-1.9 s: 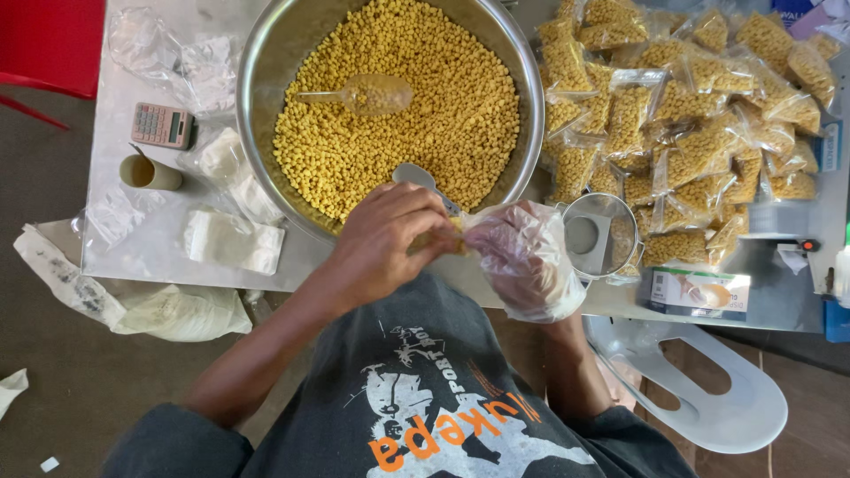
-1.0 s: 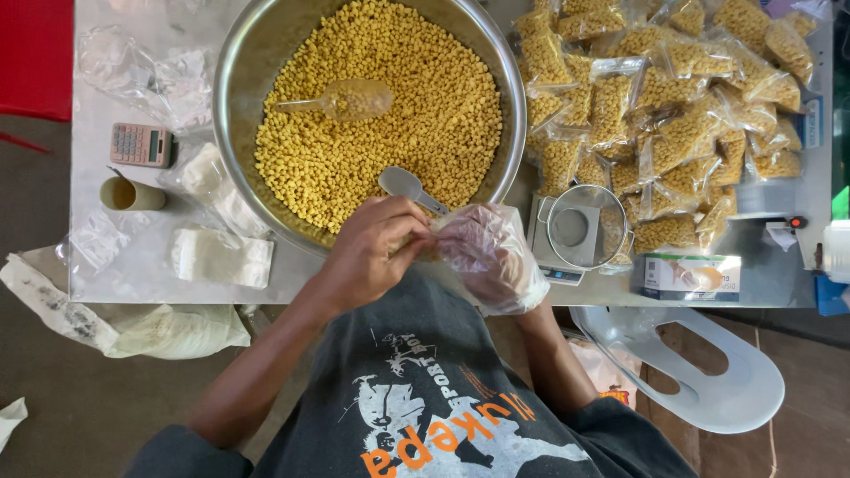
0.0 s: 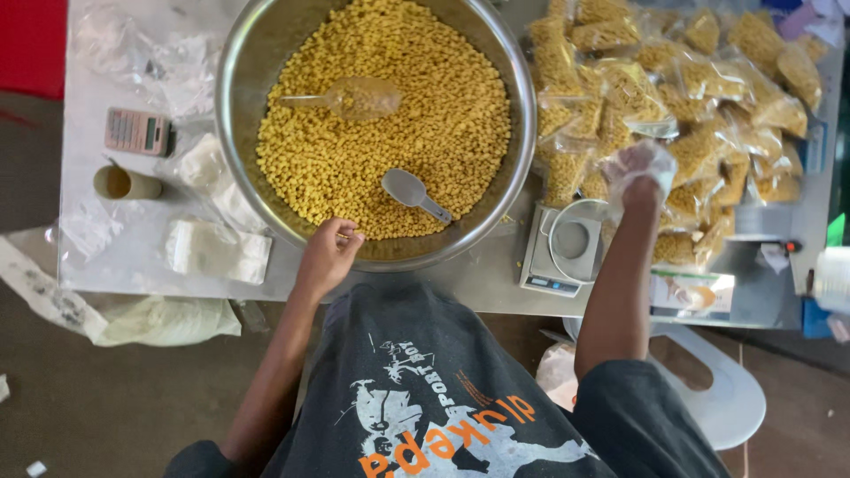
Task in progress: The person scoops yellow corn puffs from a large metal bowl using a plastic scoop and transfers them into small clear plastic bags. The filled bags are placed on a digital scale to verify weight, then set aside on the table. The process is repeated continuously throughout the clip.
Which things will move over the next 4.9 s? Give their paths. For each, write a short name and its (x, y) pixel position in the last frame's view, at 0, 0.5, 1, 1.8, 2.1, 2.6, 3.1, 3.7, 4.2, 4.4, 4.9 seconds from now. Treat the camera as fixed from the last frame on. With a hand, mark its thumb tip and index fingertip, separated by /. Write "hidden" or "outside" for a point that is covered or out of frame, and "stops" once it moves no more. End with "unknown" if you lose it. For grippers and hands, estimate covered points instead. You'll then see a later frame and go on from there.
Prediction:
clear bag of corn puffs: (634, 97) (618, 69) stops
small clear zip bag: hidden (219, 232) (228, 239) (374, 224) (393, 231) (398, 215) (382, 238) (401, 240) (359, 211) (359, 178) (316, 163)
left hand: (361, 236)/(351, 228) (279, 254)/(262, 251) (272, 251)/(272, 251) (331, 226)/(350, 223) (345, 240)/(358, 239) (376, 235)/(374, 236) (398, 245)/(399, 249) (393, 237)/(386, 246) (404, 228)/(395, 234) (431, 242)/(423, 227) (360, 203)/(350, 166)
right hand: (639, 132)/(638, 134) (533, 221)/(533, 218) (498, 223)/(496, 218) (411, 230)/(404, 227) (438, 228)/(435, 221) (425, 210)/(450, 204) (399, 239)/(396, 238) (407, 243)/(412, 248) (417, 263)/(406, 251) (400, 253)/(388, 232) (369, 251)/(355, 213)

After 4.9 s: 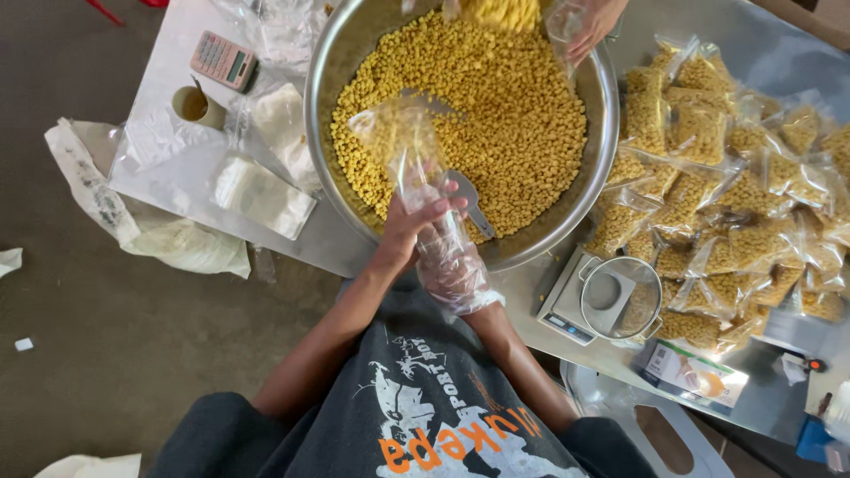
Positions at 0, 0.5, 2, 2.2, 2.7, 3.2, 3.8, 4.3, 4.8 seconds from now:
gray plastic scoop: (464, 195) (461, 194) (476, 199) (478, 197) (472, 187) (494, 205) (446, 208) (477, 196) (478, 187)
small clear zip bag: (405, 153) (335, 157) (403, 154) (409, 159) (430, 175) (411, 148) (376, 151) (422, 169) (430, 177)
left hand: (443, 203)/(434, 162) (346, 145)/(350, 149) (435, 140)/(418, 151) (447, 152)/(425, 166) (431, 144)/(456, 158) (408, 135)/(423, 143) (378, 137)/(390, 145) (448, 162)/(434, 172) (433, 158)/(446, 165)
right hand: (423, 248)/(424, 208) (469, 216)/(481, 206) (495, 220)/(505, 193) (498, 212)/(507, 198) (493, 189)/(499, 193) (511, 201)/(517, 201) (461, 219)/(465, 201) (497, 203)/(505, 187) (504, 193)/(503, 190)

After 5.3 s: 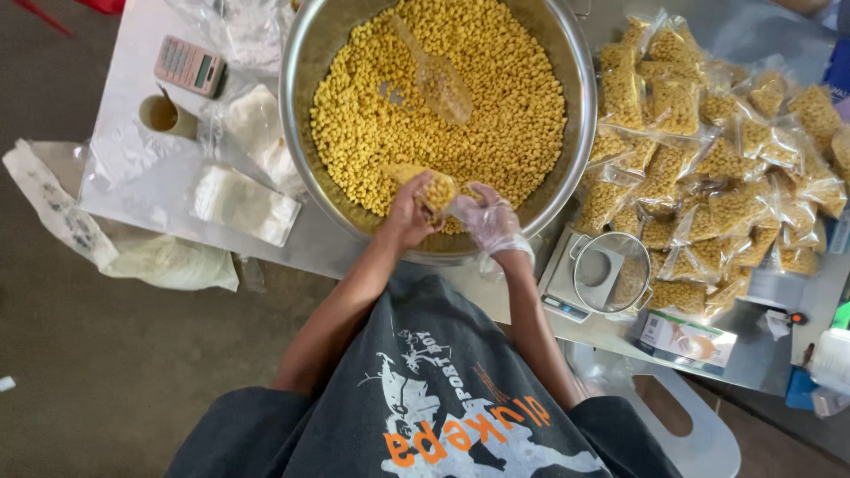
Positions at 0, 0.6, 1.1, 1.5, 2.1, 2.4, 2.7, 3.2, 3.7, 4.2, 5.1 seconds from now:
gray plastic scoop: (460, 207) (428, 187) stops
small clear zip bag: (425, 189) (448, 196) (566, 230) (604, 266) (606, 265) (606, 265) (606, 265) (604, 263) (612, 238) (428, 184) (406, 193)
left hand: (425, 176)/(436, 182) (450, 191)/(460, 201) (430, 196)/(436, 210) (427, 208)/(431, 217) (414, 211)/(419, 217) (412, 213)/(416, 219) (407, 212)/(411, 219) (418, 216)/(420, 220) (468, 217)/(473, 227) (422, 175)/(424, 168) (382, 182)/(398, 193)
right hand: (469, 219)/(465, 198) (465, 228)/(466, 214) (585, 248)/(577, 242) (606, 280)/(611, 275) (592, 316)/(606, 312) (588, 315)/(603, 309) (587, 314)/(606, 310) (596, 292)/(606, 291) (637, 270)/(636, 253) (478, 238)/(484, 217) (462, 210)/(480, 169)

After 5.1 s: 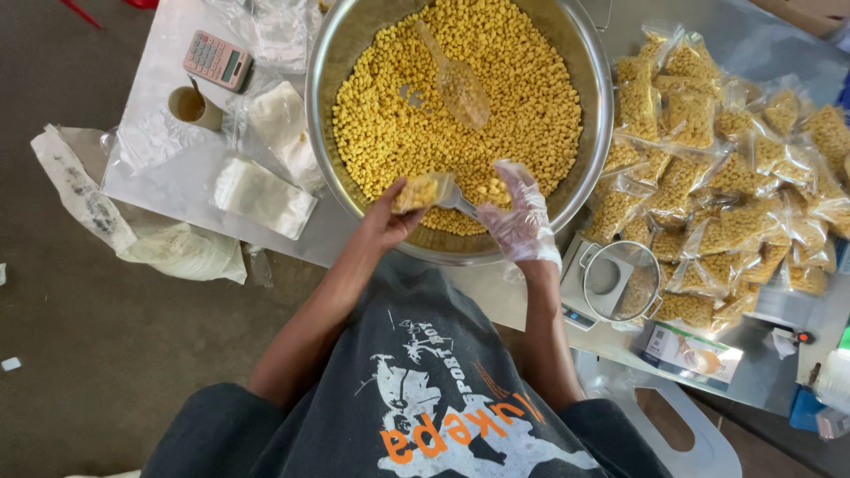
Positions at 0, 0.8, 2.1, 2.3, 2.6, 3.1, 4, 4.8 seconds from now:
small clear zip bag: (422, 193) (445, 211) (482, 234) (480, 234) (480, 236) (489, 236) (609, 159) hidden
left hand: (399, 181)/(415, 192) (438, 207)/(446, 221) (460, 240)/(477, 220) (455, 238)/(469, 226) (470, 246)/(471, 227) (476, 247)/(485, 238) (465, 183)/(458, 156) (279, 234)/(264, 227)
right hand: (479, 209)/(499, 170) (473, 216)/(473, 213) (487, 238)/(489, 233) (493, 246)/(493, 239) (501, 247)/(511, 234) (500, 248)/(500, 243) (686, 152)/(679, 145) (614, 161)/(616, 158)

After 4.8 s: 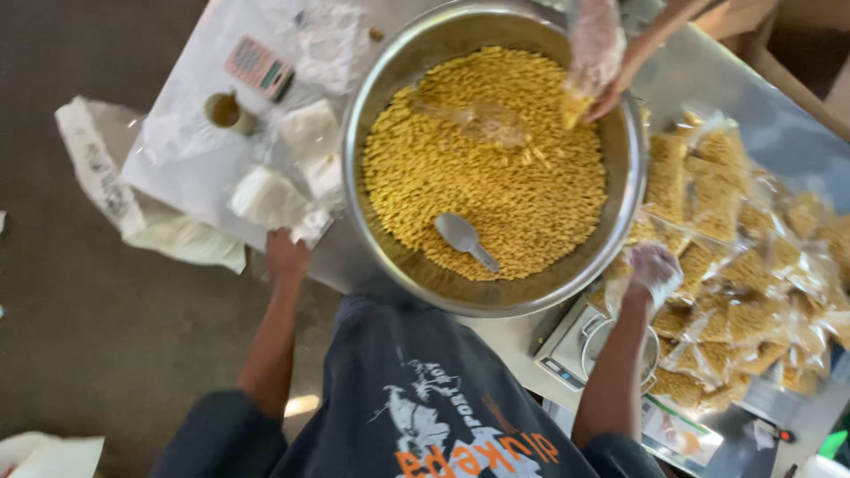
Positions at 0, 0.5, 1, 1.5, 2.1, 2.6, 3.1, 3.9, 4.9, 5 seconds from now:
small clear zip bag: (276, 202) (299, 199) (408, 283) (482, 235) (462, 250) (470, 264) (468, 294) (453, 214) (457, 227) (468, 213)
left hand: (301, 237)/(288, 228) (336, 241)/(333, 238) (401, 254)/(400, 268) (421, 255)/(430, 252) (463, 277)/(450, 275) (478, 284)/(467, 274) (474, 262)/(460, 263) (479, 245)/(483, 215) (431, 172)/(441, 169) (424, 159)/(437, 149)
right hand: (645, 244)/(647, 241) (621, 301)/(623, 300) (429, 295)/(431, 239) (521, 232)/(519, 227) (465, 271)/(460, 267) (474, 282)/(464, 292) (474, 279)/(475, 262) (463, 289)/(466, 252) (464, 303)/(451, 269) (471, 298)/(457, 261)

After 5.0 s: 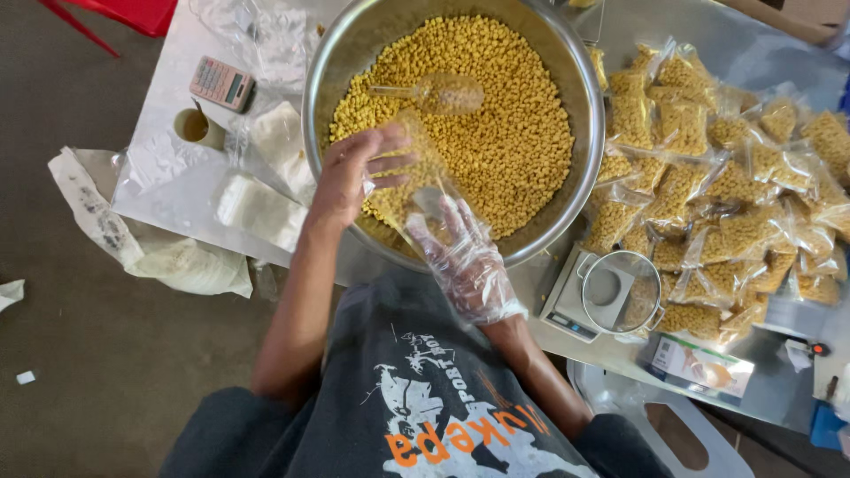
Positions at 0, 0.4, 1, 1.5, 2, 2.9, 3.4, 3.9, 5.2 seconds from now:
gray plastic scoop: (430, 203) (430, 203) (438, 199) (451, 194) (394, 169) (459, 196) (450, 181) (501, 215) (455, 184)
small clear zip bag: (418, 179) (404, 171) (357, 193) (307, 183) (328, 166) (410, 187) (421, 186) (386, 183) (403, 185)
left hand: (364, 137)/(381, 128) (434, 209)/(434, 173) (355, 171)/(356, 172) (297, 160)/(311, 165) (313, 147)/(324, 150) (410, 161)/(416, 167) (410, 155)/(440, 173) (365, 153)/(399, 165) (404, 159)/(416, 167)
right hand: (438, 258)/(411, 222) (420, 265)/(420, 230) (463, 221)/(456, 215) (475, 209)/(474, 196) (436, 206)/(413, 203) (492, 203)/(502, 194) (476, 201)/(477, 182) (520, 220)/(527, 216) (483, 216)/(489, 187)

